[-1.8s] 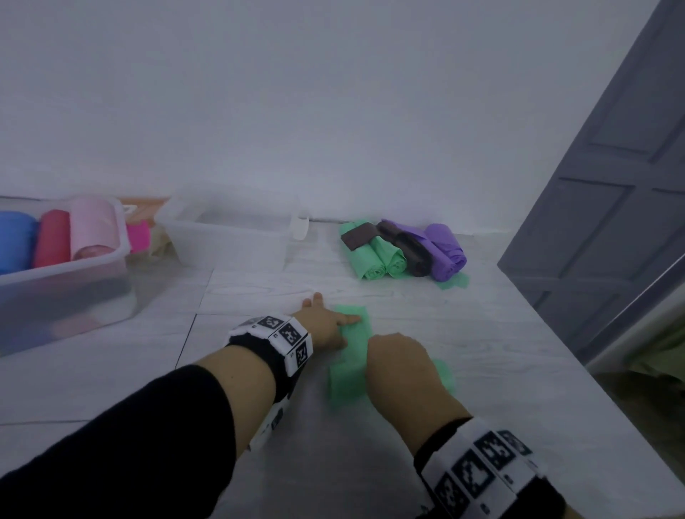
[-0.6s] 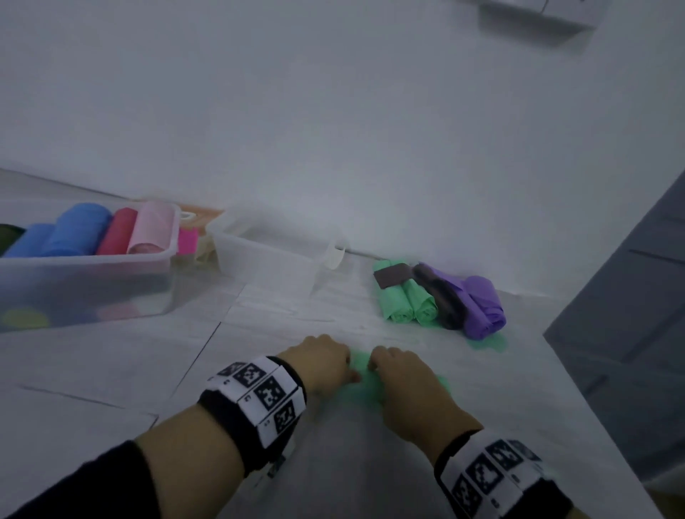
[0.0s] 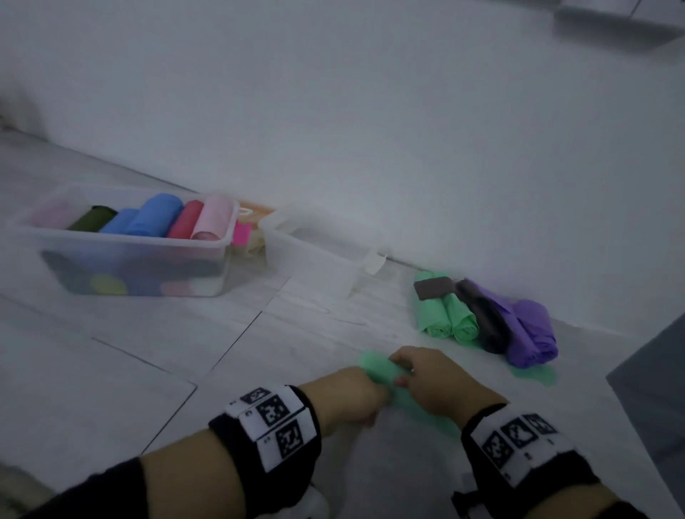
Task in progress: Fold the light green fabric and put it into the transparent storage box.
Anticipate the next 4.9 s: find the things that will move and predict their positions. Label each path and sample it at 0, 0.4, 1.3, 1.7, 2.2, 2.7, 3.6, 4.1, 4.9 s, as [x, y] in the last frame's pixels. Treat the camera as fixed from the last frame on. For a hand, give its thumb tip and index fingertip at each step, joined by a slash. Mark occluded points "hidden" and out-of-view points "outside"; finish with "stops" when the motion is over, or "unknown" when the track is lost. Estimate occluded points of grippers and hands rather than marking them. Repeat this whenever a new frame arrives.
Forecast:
light green fabric roll: [400, 392] [369, 385] [336, 234] [351, 194] [311, 261] [309, 272] [336, 255] [347, 263] [334, 258]
light green fabric roll: [431, 310] [431, 310] [431, 310] [431, 310] [431, 310] [431, 310] [431, 310] [423, 306] [409, 328]
small transparent storage box: [321, 254] [321, 254] [321, 254] [331, 247] [351, 270] [338, 269] [334, 236] [337, 233] [336, 239]
left hand: [387, 395]/[385, 415] [347, 353]/[358, 363] [309, 227]/[301, 259] [318, 254]/[304, 260] [302, 262]/[311, 242] [298, 262]/[308, 243] [330, 253]/[330, 248] [335, 237]/[334, 244] [367, 305]/[362, 311]
right hand: [392, 375]/[389, 353] [354, 361]/[354, 347] [341, 219]/[345, 205] [353, 192]/[361, 167] [310, 255]/[315, 234] [305, 250]/[321, 236] [451, 306]/[451, 294] [418, 308]/[420, 294] [415, 346]/[408, 329]

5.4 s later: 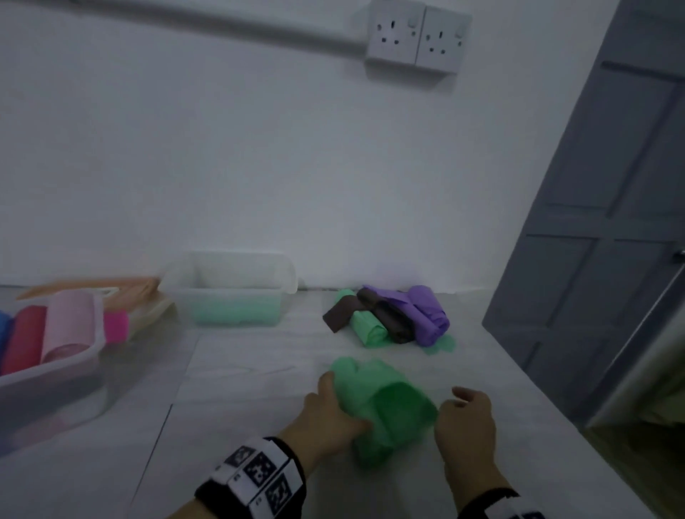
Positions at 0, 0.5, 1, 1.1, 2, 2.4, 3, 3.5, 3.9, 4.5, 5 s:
light green fabric roll: [382, 407] [360, 399] [387, 382] [390, 387] [322, 416] [322, 392] [310, 357] [294, 407] [291, 429] [301, 437] [306, 439]
left hand: [371, 424]/[331, 372] [374, 427]/[334, 385] [358, 418]/[351, 409] [348, 422]/[346, 404] [294, 366]/[305, 363] [276, 271]/[283, 273] [254, 178]/[229, 158] [265, 453]/[278, 443] [278, 497]/[282, 456] [290, 503]/[277, 447] [290, 505]/[286, 451]
right hand: [447, 407]/[451, 389] [382, 401]/[368, 378] [378, 434]/[382, 383] [388, 445]/[376, 382] [382, 459]/[349, 433] [355, 478]/[334, 441] outside/[315, 494] outside/[281, 485] outside outside outside

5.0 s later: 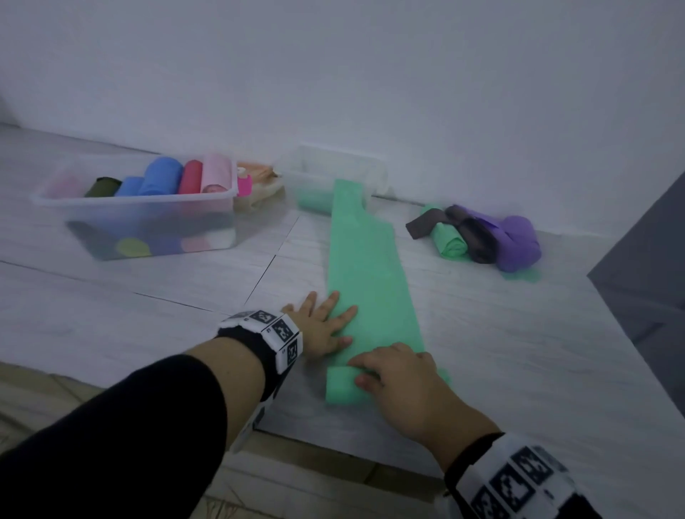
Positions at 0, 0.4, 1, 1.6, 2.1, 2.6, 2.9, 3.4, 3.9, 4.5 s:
light green fabric roll: [370, 300] [373, 295] [384, 315] [387, 317] [394, 322] [397, 325] [393, 326] [390, 330] [384, 331] [382, 327]
right hand: [350, 372]/[342, 358] [345, 378]/[350, 348] [370, 397]/[358, 374] [378, 386]/[370, 347] [387, 375]/[374, 349] [394, 363]/[380, 343] [384, 373]/[379, 340] [388, 381]/[379, 351] [387, 359]/[372, 348] [379, 361]/[372, 339]

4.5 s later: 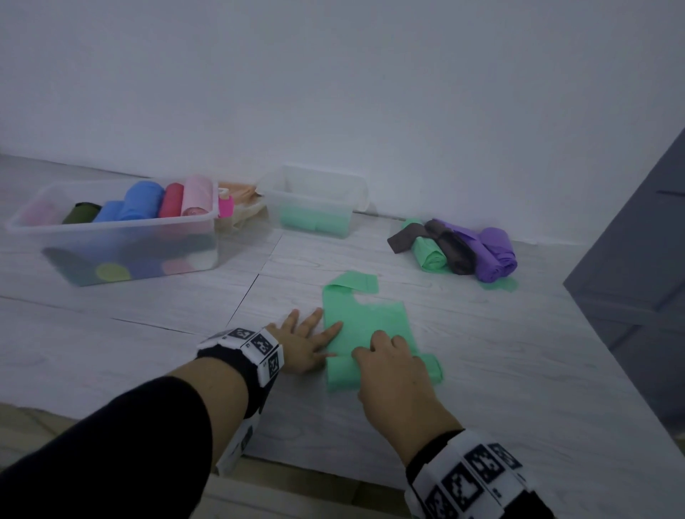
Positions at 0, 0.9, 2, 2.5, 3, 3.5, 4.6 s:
light green fabric roll: [364, 342] [367, 350] [360, 364] [355, 373] [352, 359] [350, 350] [332, 318]
left hand: [335, 357]/[338, 323] [346, 326]/[344, 313] [347, 347]/[343, 311] [345, 344]/[342, 311] [340, 339]/[337, 308] [342, 339]/[343, 312] [324, 289]/[336, 280]
right hand: [361, 377]/[354, 355] [373, 385]/[357, 355] [366, 392]/[355, 361] [364, 378]/[360, 363] [365, 395]/[361, 350] [371, 347]/[358, 335] [333, 325]/[328, 302]

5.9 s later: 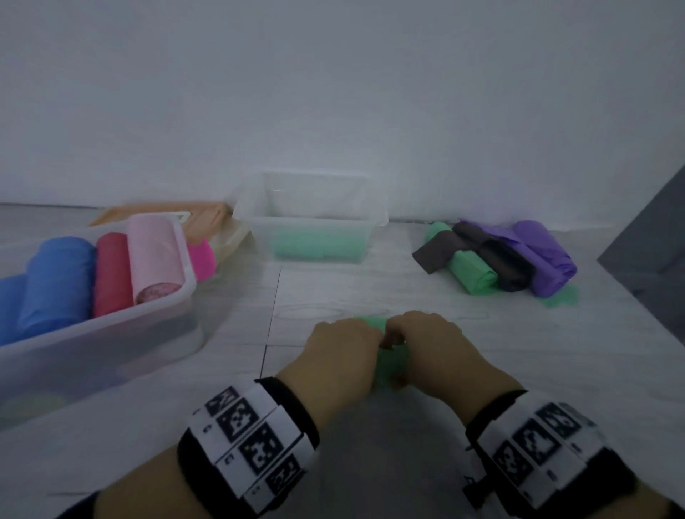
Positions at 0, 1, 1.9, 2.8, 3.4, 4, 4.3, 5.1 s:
light green fabric roll: [319, 245] [319, 245] [319, 245] [319, 245] [348, 278] [346, 269] [342, 269] [360, 263]
light green fabric roll: [385, 358] [380, 339] [381, 389] [379, 284] [399, 224] [371, 227] [351, 223] [345, 241]
small transparent storage box: [312, 217] [312, 217] [312, 217] [312, 217] [348, 255] [383, 239] [356, 233] [336, 231]
left hand: [373, 365]/[376, 345] [361, 323]/[343, 315] [354, 339]/[358, 361] [318, 205]/[308, 240] [352, 286]/[350, 261] [369, 309]/[364, 265] [352, 286]/[354, 253] [347, 237]/[348, 241]
right hand: [388, 381]/[378, 340] [391, 347]/[392, 334] [348, 367]/[357, 351] [368, 252]/[374, 228] [391, 202]/[408, 169] [349, 237]/[363, 196] [336, 223]/[360, 166] [459, 274]/[457, 257]

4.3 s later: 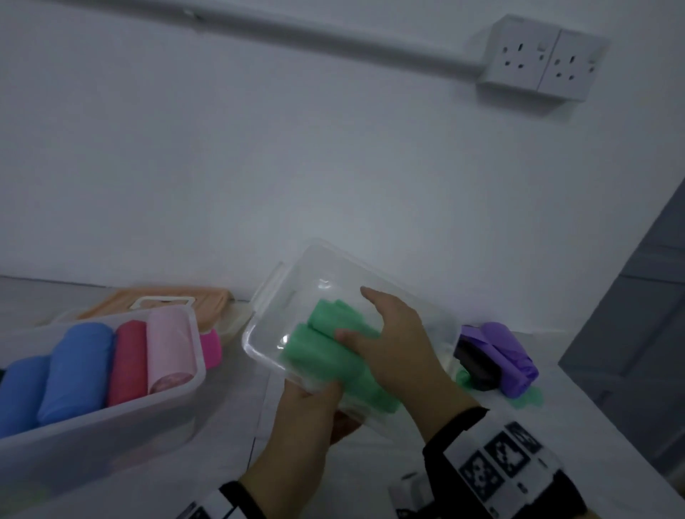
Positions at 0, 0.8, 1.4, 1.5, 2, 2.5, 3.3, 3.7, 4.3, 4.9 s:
light green fabric roll: [334, 366] [351, 352] [329, 346] stops
light green fabric roll: [342, 321] [334, 332] [328, 321] [328, 321] [328, 321] [328, 321] [328, 321] [328, 321] hidden hidden
light green fabric roll: [463, 378] [438, 359] [430, 380] [421, 395] [385, 415] [329, 365] outside outside [332, 425] [332, 386]
small transparent storage box: [348, 334] [327, 324] [324, 318] stops
dark brown fabric roll: [478, 365] [478, 365] [460, 362] [452, 375] [418, 449] [426, 414] stops
left hand: [344, 384]/[347, 355] [338, 333]/[338, 335] [341, 357]/[328, 366] [346, 377]/[331, 384] [312, 451]/[308, 460] [239, 423]/[277, 441] outside/[292, 512] [308, 392]/[313, 381] [318, 181]/[319, 173] [286, 200]/[260, 173]
right hand: [334, 330]/[355, 284] [436, 372]/[434, 355] [434, 397]/[434, 347] [424, 417]/[425, 355] [395, 385]/[379, 389] [334, 425]/[336, 349] outside outside outside outside/[325, 487]

